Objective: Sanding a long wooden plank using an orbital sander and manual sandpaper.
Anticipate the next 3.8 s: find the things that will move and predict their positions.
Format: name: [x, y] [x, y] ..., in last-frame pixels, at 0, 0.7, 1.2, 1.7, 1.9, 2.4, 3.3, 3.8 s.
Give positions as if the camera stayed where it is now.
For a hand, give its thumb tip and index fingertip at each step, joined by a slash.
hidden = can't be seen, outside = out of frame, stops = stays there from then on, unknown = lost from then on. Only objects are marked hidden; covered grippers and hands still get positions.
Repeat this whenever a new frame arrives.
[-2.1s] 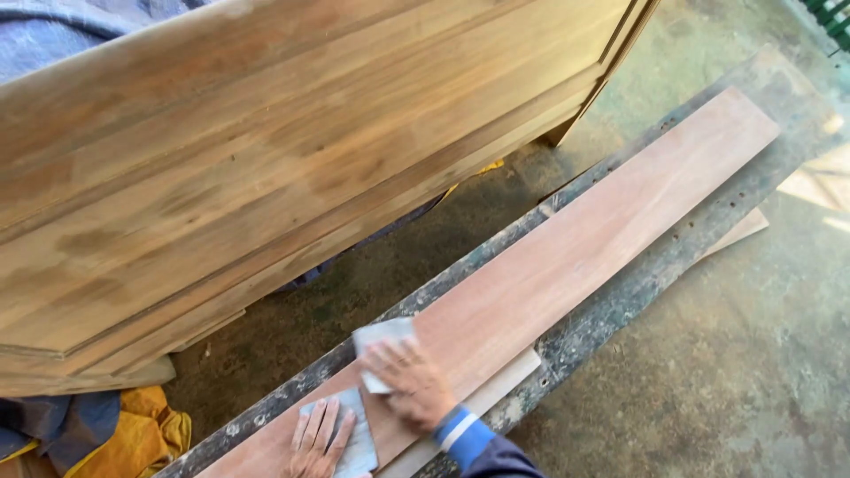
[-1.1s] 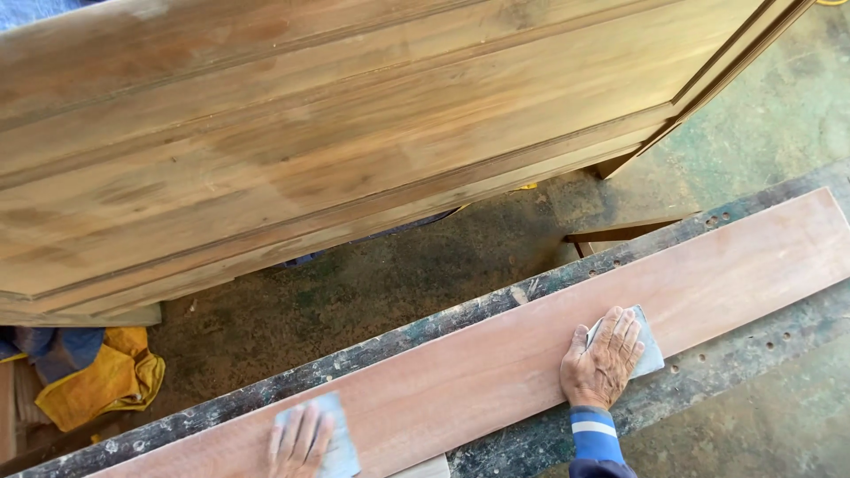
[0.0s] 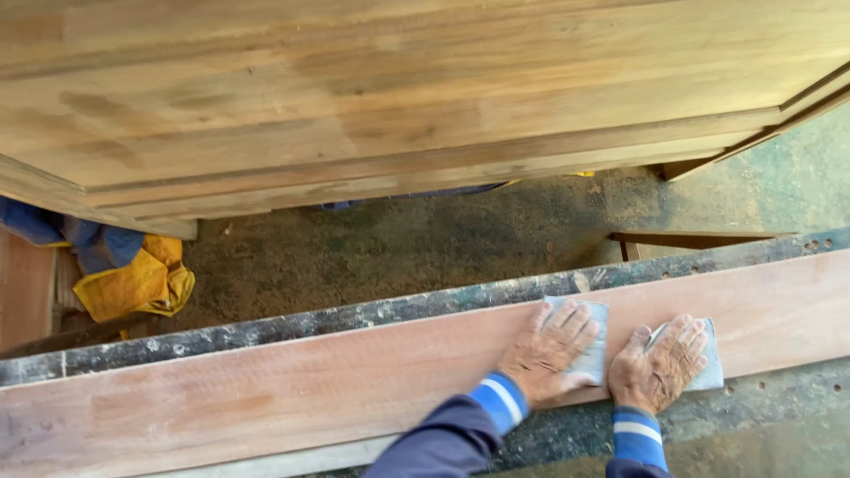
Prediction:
folded grey sandpaper sheet: [575, 340] [229, 407] [208, 411] outside outside outside [293, 384] [392, 362]
folded grey sandpaper sheet: [688, 355] [335, 397] [506, 342] [155, 392] [345, 389] [137, 444] [552, 373] [543, 358]
left hand: [581, 384]/[584, 325] [263, 419]/[222, 383] [258, 431]/[210, 375] outside outside outside [319, 439]/[311, 360] [420, 413]/[420, 335]
right hand: [640, 328]/[686, 318] [309, 446]/[298, 389] [468, 344]/[503, 325] [128, 422]/[130, 372] [298, 413]/[315, 377] outside/[102, 437] [508, 353]/[547, 337] [496, 347]/[538, 328]

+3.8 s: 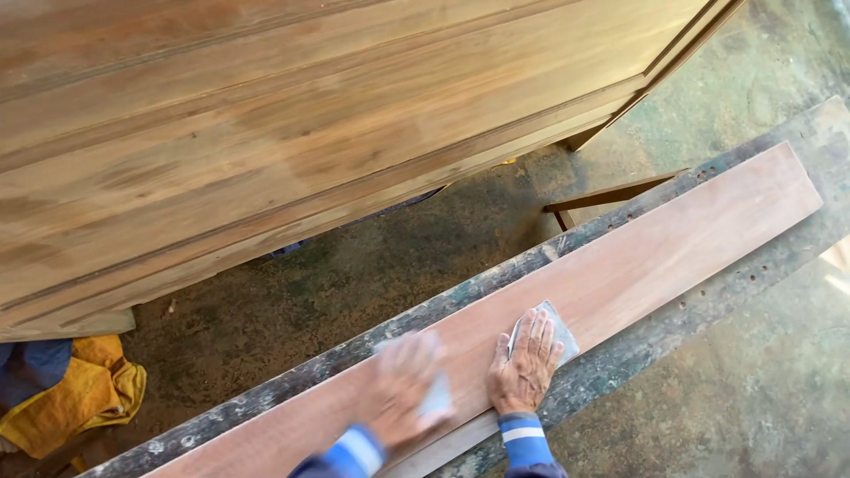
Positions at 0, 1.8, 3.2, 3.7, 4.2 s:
folded grey sandpaper sheet: [417, 377] outside outside outside outside
folded grey sandpaper sheet: [545, 336] [334, 417] outside outside [424, 403]
left hand: [455, 416]/[437, 345] outside outside outside outside
right hand: [502, 338]/[533, 311] outside/[235, 441] outside outside [363, 427]/[379, 396]

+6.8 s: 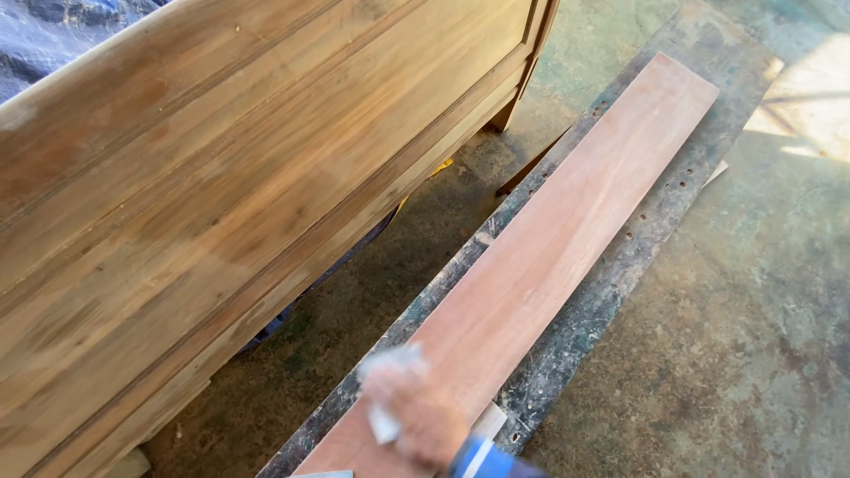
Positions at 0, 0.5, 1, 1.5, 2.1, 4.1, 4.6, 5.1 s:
folded grey sandpaper sheet: hidden [400, 409] [320, 461] [374, 414] [384, 411] [390, 372] [330, 413] [337, 418]
folded grey sandpaper sheet: [392, 385] [573, 262] [564, 256] [561, 255] [560, 255] [577, 216] [563, 238] [549, 259]
right hand: [391, 395]/[377, 351] [529, 271]/[555, 241] [520, 269]/[547, 237] [520, 267]/[545, 236] [518, 267]/[543, 235] [546, 226]/[564, 201] unknown

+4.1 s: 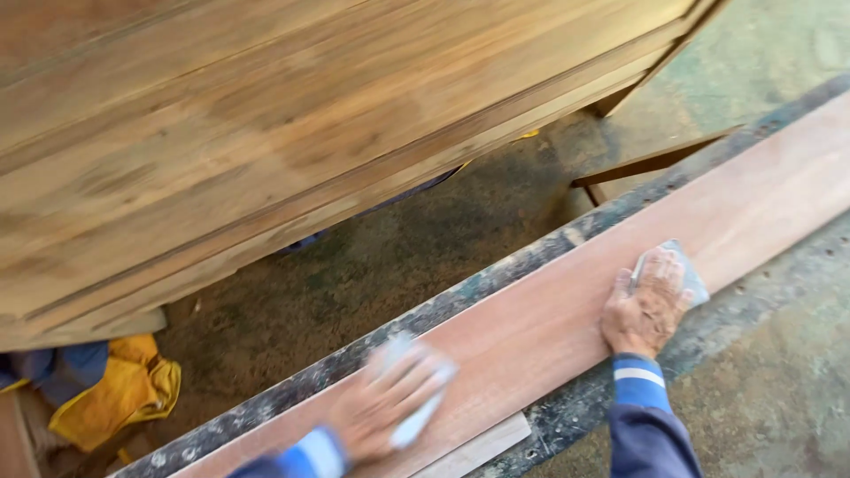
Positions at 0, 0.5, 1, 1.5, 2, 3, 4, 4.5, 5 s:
folded grey sandpaper sheet: [412, 388] [337, 413] [342, 419] outside outside [403, 445] outside [404, 405] outside
folded grey sandpaper sheet: [671, 275] [645, 295] [621, 314] outside [412, 396] [545, 357] [298, 457] [595, 298] [577, 329]
left hand: [418, 416]/[441, 373] [369, 424]/[368, 389] [356, 470]/[353, 410] outside outside outside/[422, 438] outside [418, 452]/[421, 392] outside

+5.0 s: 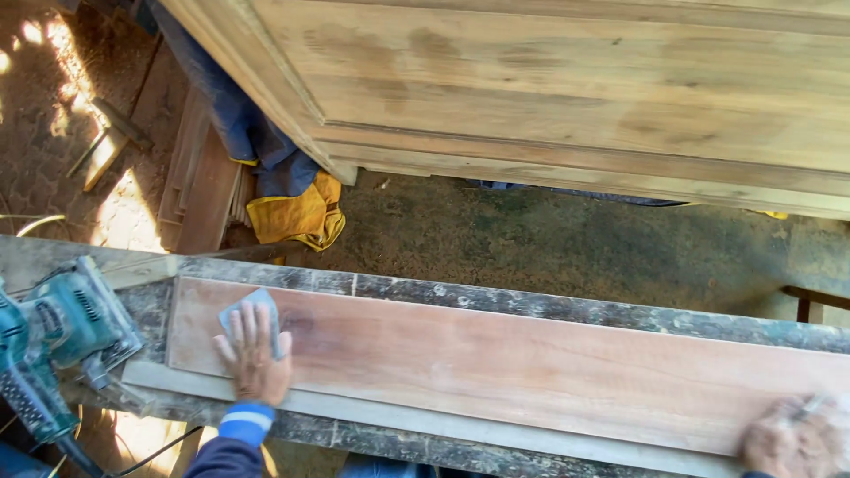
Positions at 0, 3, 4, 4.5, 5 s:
folded grey sandpaper sheet: [251, 325] hidden [442, 381] [553, 441] [738, 371]
folded grey sandpaper sheet: [813, 417] hidden [421, 399] [543, 461] [738, 376]
teal orbital sander: [56, 339] [84, 406] outside outside outside
right hand: [779, 396]/[822, 386] outside outside outside outside

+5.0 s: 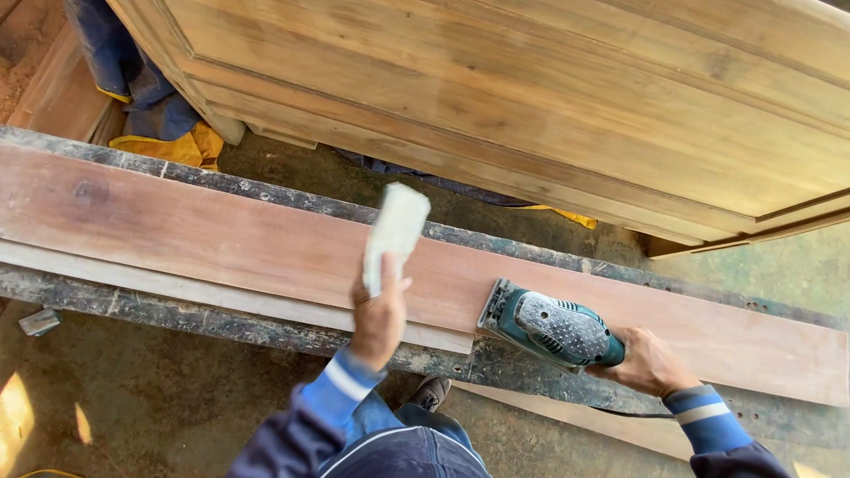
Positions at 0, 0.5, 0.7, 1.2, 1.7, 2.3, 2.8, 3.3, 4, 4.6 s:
folded grey sandpaper sheet: [396, 232] [581, 283] [572, 292] [549, 276] [448, 239] [390, 216] [331, 212] [275, 203] [197, 192] [59, 167]
folded grey sandpaper sheet: [396, 236] [581, 285] [571, 295] [552, 278] [446, 241] [388, 218] [330, 215] [274, 206] [197, 194] [59, 171]
teal orbital sander: [551, 328] [550, 331] [544, 334] [530, 327] [479, 308] [416, 283] [358, 280] [302, 272] [240, 268] [103, 241]
left hand: [390, 261]/[401, 241] [563, 292]/[580, 268] [544, 304]/[565, 273] [527, 282]/[538, 261] [435, 248]/[447, 247] [368, 225]/[379, 217] [305, 221]/[320, 213] [250, 213]/[271, 207] [173, 205]/[192, 198] [26, 181]/[60, 177]
right hand: [586, 373]/[591, 346] [573, 368]/[580, 346] [568, 366]/[571, 337] [549, 359]/[551, 321] [513, 343]/[516, 308] [445, 316]/[451, 288] [389, 310]/[396, 285] [328, 304]/[341, 279] [263, 302]/[282, 276] [125, 276]/[148, 248]

